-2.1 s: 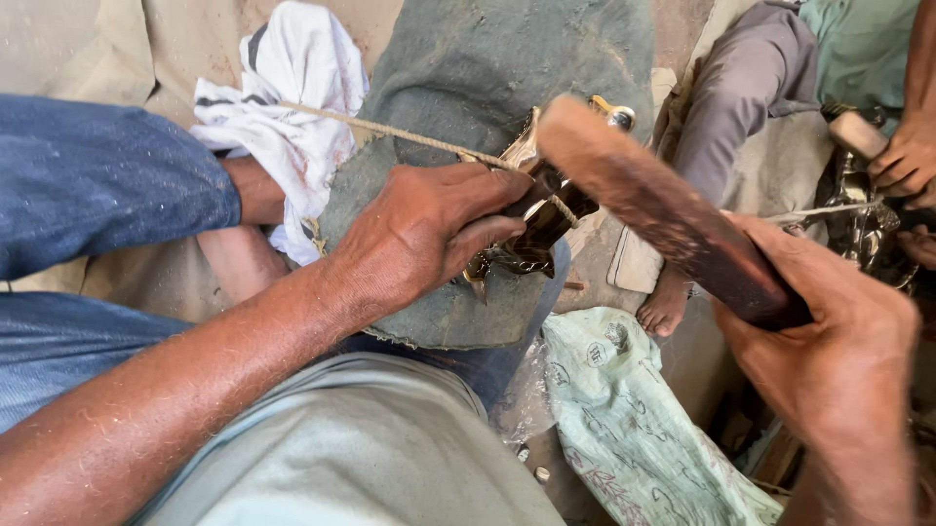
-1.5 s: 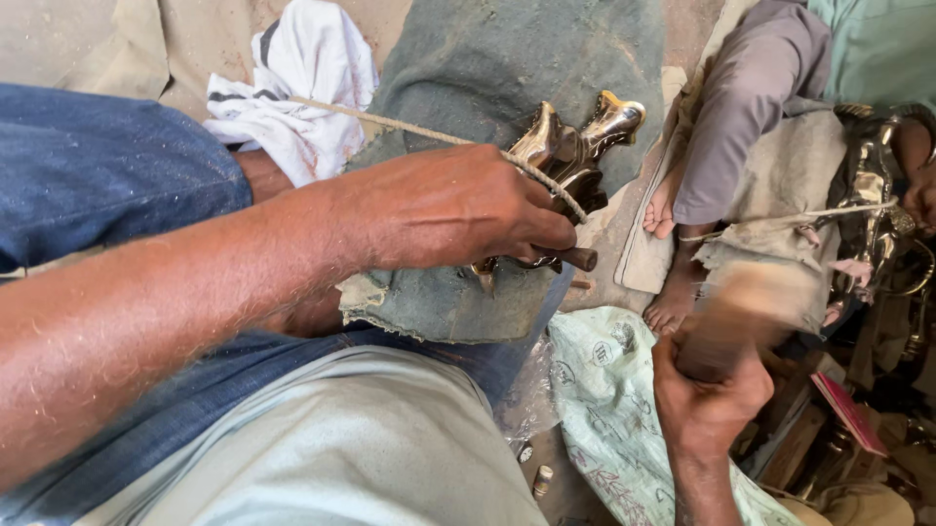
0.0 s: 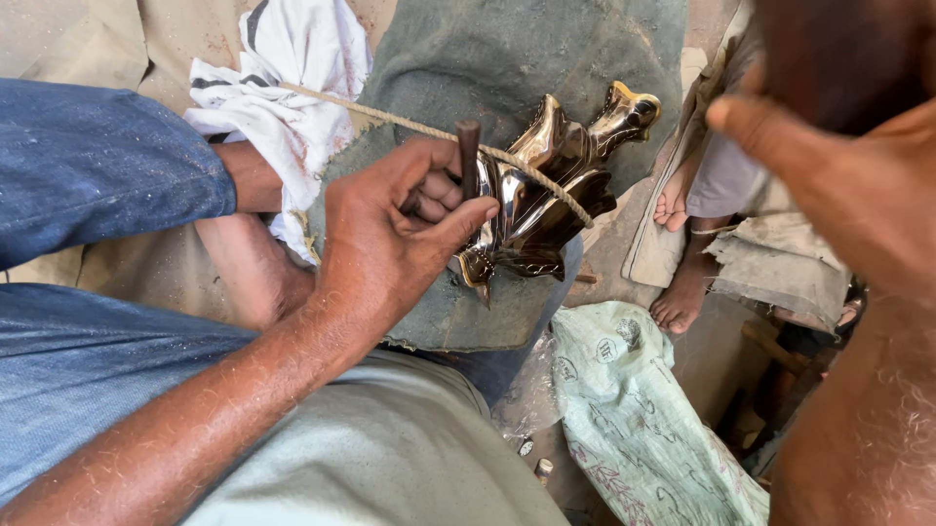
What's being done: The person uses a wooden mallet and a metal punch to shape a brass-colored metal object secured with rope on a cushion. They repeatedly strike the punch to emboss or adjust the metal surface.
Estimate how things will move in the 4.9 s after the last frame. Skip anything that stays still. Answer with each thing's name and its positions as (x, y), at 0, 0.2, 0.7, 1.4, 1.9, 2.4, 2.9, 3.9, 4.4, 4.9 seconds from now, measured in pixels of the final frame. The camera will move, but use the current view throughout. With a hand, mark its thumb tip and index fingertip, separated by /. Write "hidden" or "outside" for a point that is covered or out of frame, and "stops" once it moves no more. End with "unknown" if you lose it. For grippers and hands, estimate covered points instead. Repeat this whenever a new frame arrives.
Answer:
wooden mallet stick: (834, 58) (630, 110) (696, 80) (681, 89) (795, 132) (749, 179) (655, 260) (683, 382) (605, 359) (676, 396)
dark metal punch: (469, 164) (466, 167) (447, 178) (462, 182) (499, 180) (530, 189) (559, 225) (568, 288) (569, 294) (571, 273)
left hand: (487, 206)/(473, 170) (483, 204)/(464, 176) (480, 206)/(439, 201) (487, 222)/(457, 190) (504, 224)/(488, 180) (516, 233)/(518, 176) (537, 262)/(561, 212) (507, 263)/(582, 272) (524, 270)/(585, 269) (539, 292)/(588, 266)
right hand: (735, 124)/(774, 89) (726, 146)/(730, 72) (741, 148)/(742, 85) (705, 168)/(693, 83) (726, 190)/(744, 122) (704, 280)/(744, 226) (615, 334)/(665, 296) (584, 403)/(628, 393) (576, 410)/(614, 393) (579, 406)/(621, 403)

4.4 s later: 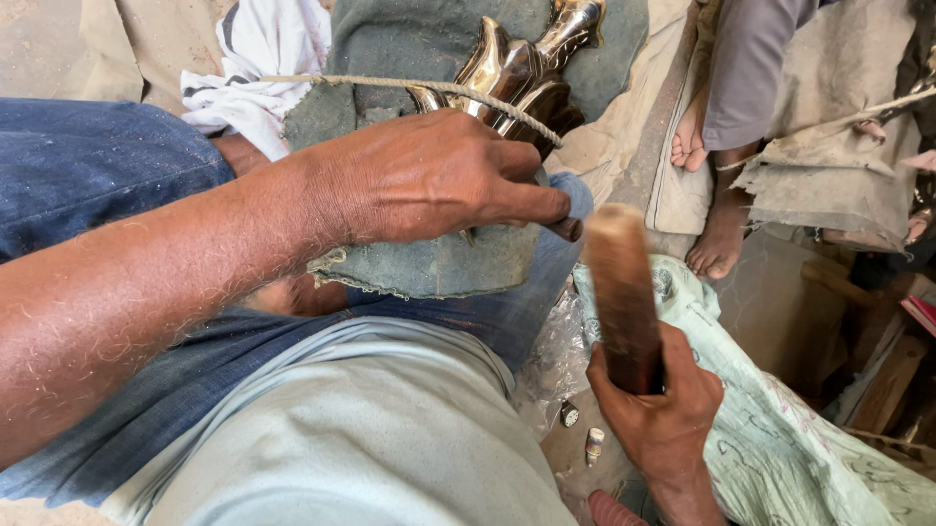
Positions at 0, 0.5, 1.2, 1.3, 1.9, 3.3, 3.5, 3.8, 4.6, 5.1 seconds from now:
wooden mallet stick: (624, 300) (702, 324) (674, 319) (611, 303) (629, 291) (757, 272) (620, 262) (547, 282) (556, 282) (776, 149)
dark metal punch: (559, 225) (554, 201) (550, 221) (548, 216) (540, 211) (543, 194) (547, 199) (368, 35) (426, 117) (477, 95)
left hand: (509, 209)/(572, 197) (525, 226)/(570, 190) (497, 217)/(548, 195) (514, 225)/(548, 195) (497, 222)/(538, 191) (510, 217)/(556, 177) (517, 219)/(549, 183) (400, 84)/(383, 58) (437, 159)/(432, 93) (472, 141)/(487, 58)
right hand: (601, 357)/(638, 333) (602, 350)/(644, 339) (594, 348)/(636, 333) (589, 348)/(628, 332) (596, 346)/(641, 319) (618, 319)/(652, 300) (570, 318)/(592, 301) (519, 282)/(527, 273) (539, 277)/(538, 278) (640, 256)/(671, 207)

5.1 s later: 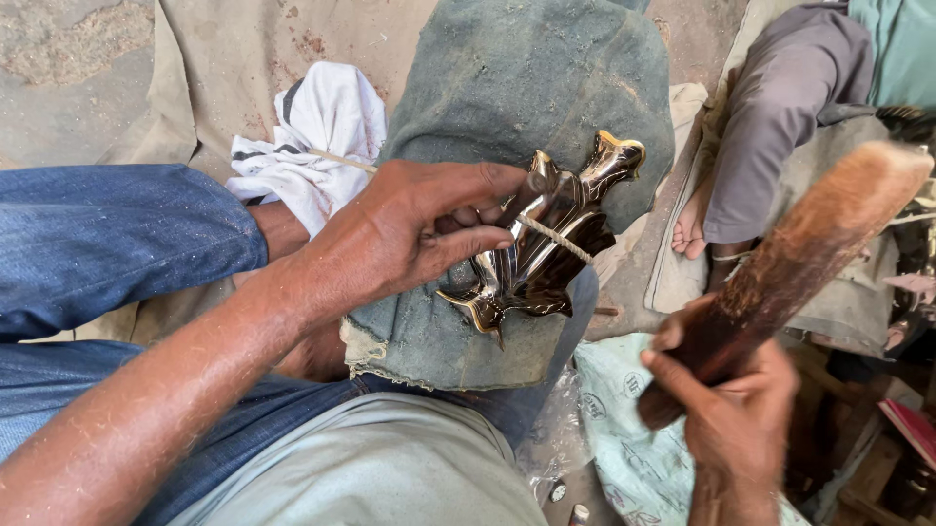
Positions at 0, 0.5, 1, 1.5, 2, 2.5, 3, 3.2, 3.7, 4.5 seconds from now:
wooden mallet stick: (782, 278) (696, 214) (668, 174) (865, 213) (834, 235) (644, 349) (861, 298) (697, 194) (691, 197) (819, 128)
dark metal punch: (518, 205) (517, 219) (498, 199) (527, 216) (553, 240) (551, 291) (493, 188) (515, 203) (512, 205) (470, 191)
left hand: (508, 243)/(531, 175) (505, 255)/(529, 187) (499, 243)/(492, 177) (517, 256)/(531, 190) (522, 265)/(558, 218) (493, 285)/(561, 271) (503, 233)/(494, 165) (516, 238)/(511, 174) (511, 243)/(500, 183) (495, 222)/(476, 161)
right hand: (649, 356)/(681, 314) (767, 304)/(784, 241) (792, 264)/(765, 193) (742, 291)/(787, 231) (717, 344)/(747, 330) (646, 370)/(679, 351) (732, 335)/(769, 264) (750, 272)/(770, 189) (776, 258)/(771, 164) (793, 217)/(843, 156)

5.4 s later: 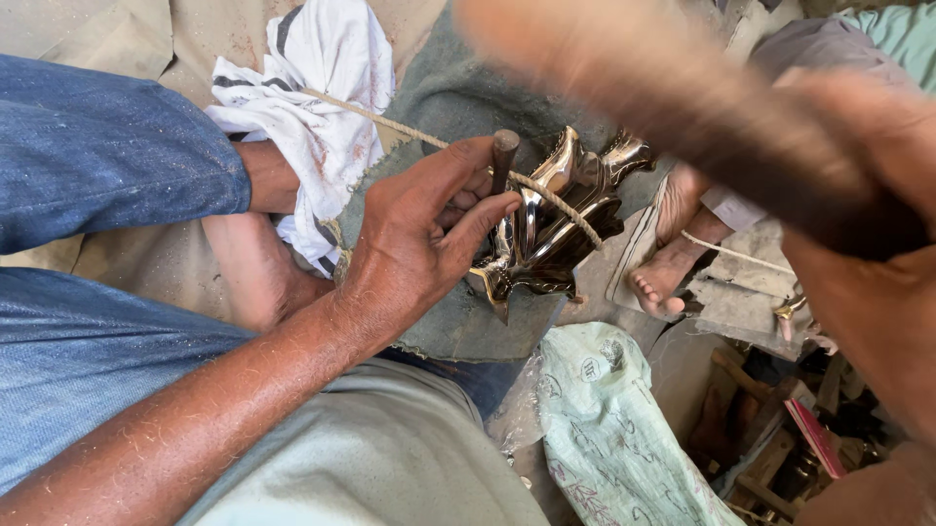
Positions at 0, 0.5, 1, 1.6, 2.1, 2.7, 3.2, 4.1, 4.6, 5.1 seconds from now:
wooden mallet stick: (695, 110) (660, 159) (830, 123) (516, 315) (591, 311) (694, 283) (709, 273) (500, 398) stops
dark metal punch: (500, 169) (486, 168) (426, 138) (368, 133) (478, 153) (544, 197) (549, 200) (427, 166) (419, 209) (402, 209)
shiny brass vase: (553, 222) (553, 222) (553, 222) (553, 222) (553, 222) (553, 222) (553, 222) (501, 215) (493, 213) (504, 201)
left hand: (512, 206)/(498, 139) (507, 200)/(472, 185) (454, 164)/(431, 140) (402, 161)/(381, 145) (473, 201)/(493, 136) (523, 224)/(567, 173) (526, 225)/(562, 179) (457, 229)/(442, 148) (443, 255)/(423, 210) (353, 340)/(447, 266)
right hand: (764, 179)/(768, 113) (784, 166)/(770, 104) (757, 194)/(802, 125) (484, 326)/(495, 316) (534, 336)/(549, 320) (660, 346)/(722, 284) (667, 333)/(720, 267) (506, 320)/(544, 286) (464, 285)/(517, 244) (549, 250)/(534, 211)

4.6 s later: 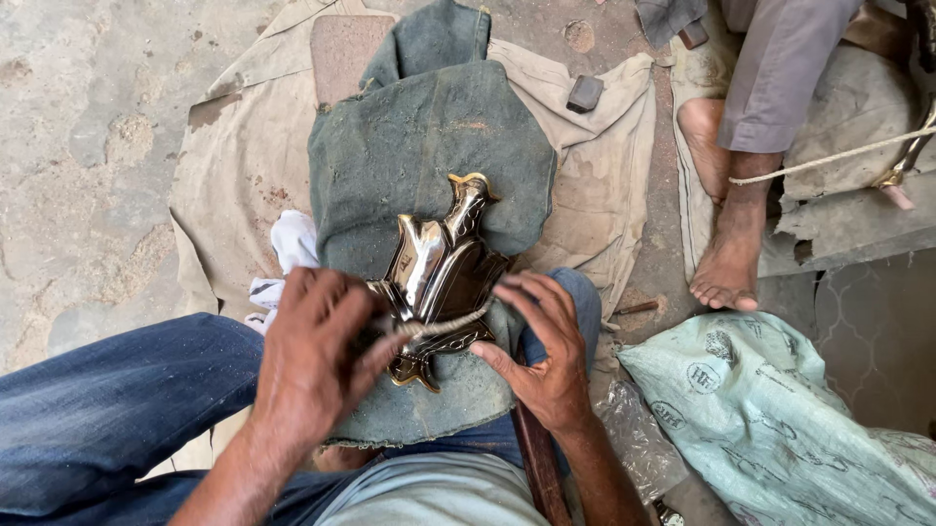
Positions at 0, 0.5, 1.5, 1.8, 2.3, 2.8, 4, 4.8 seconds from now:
wooden mallet stick: (540, 460) (540, 460) (540, 460) (540, 460) (540, 460) (540, 460) (575, 390) (720, 99)
dark metal punch: (373, 314) (361, 321) (337, 334) (333, 326) (335, 338) (370, 258) (442, 156) (500, 157)
shiny brass vase: (439, 285) (425, 275) (417, 257) (414, 255) (445, 277) (450, 278) (437, 289) (437, 289)
left hand: (412, 340)/(379, 313) (367, 442)/(411, 349) (363, 349)/(357, 300) (368, 337)/(351, 298) (396, 340)/(356, 337) (426, 272)/(384, 233) (443, 194)/(446, 162) (486, 187)/(509, 129)
right hand: (477, 351)/(503, 293) (517, 288)/(500, 257) (451, 255)/(478, 206) (461, 221)/(470, 204) (502, 247)/(506, 208) (491, 313)/(520, 256) (563, 418)/(576, 352) (649, 242)/(704, 147)

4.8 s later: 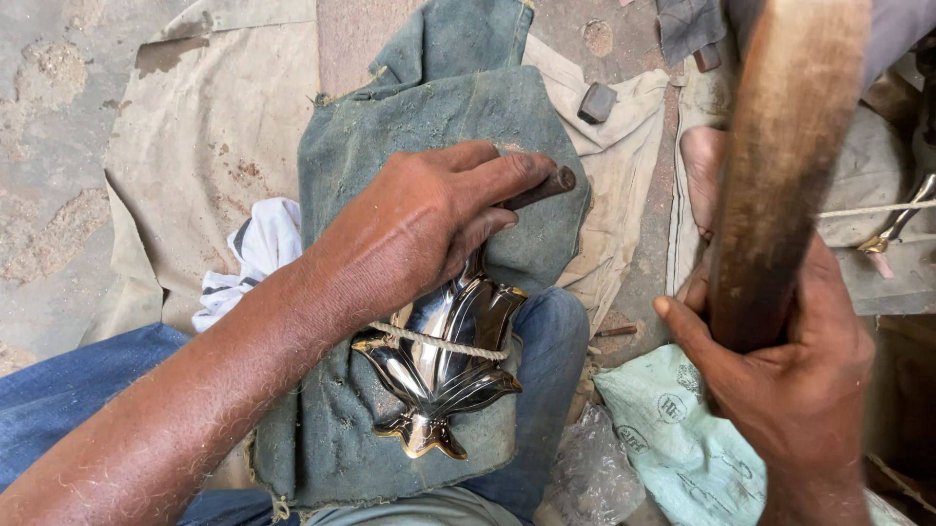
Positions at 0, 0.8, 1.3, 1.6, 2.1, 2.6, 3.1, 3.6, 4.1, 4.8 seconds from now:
wooden mallet stick: (778, 168) (645, 147) (697, 106) (788, 100) (797, 227) (644, 203) (644, 215) (652, 219) (748, 277) (706, 188)
dark metal punch: (534, 191) (514, 192) (496, 189) (497, 191) (470, 173) (471, 195) (516, 190) (547, 196) (562, 223) (445, 185)
left hand: (512, 222)/(550, 163) (503, 234)/(519, 158) (497, 245)/(494, 176) (495, 238)/(494, 177) (482, 215)/(471, 152) (487, 224)/(470, 168) (511, 220)/(523, 166) (517, 227)/(544, 174) (520, 240)/(573, 202) (469, 214)/(438, 152)
right hand: (672, 301)/(750, 215) (675, 258)/(687, 159) (678, 187)/(692, 119) (728, 218)/(765, 182) (735, 281)/(749, 228) (696, 298)/(729, 212) (676, 300)/(704, 274) (649, 332)/(695, 320) (640, 337)/(662, 327) (696, 291)/(731, 214)

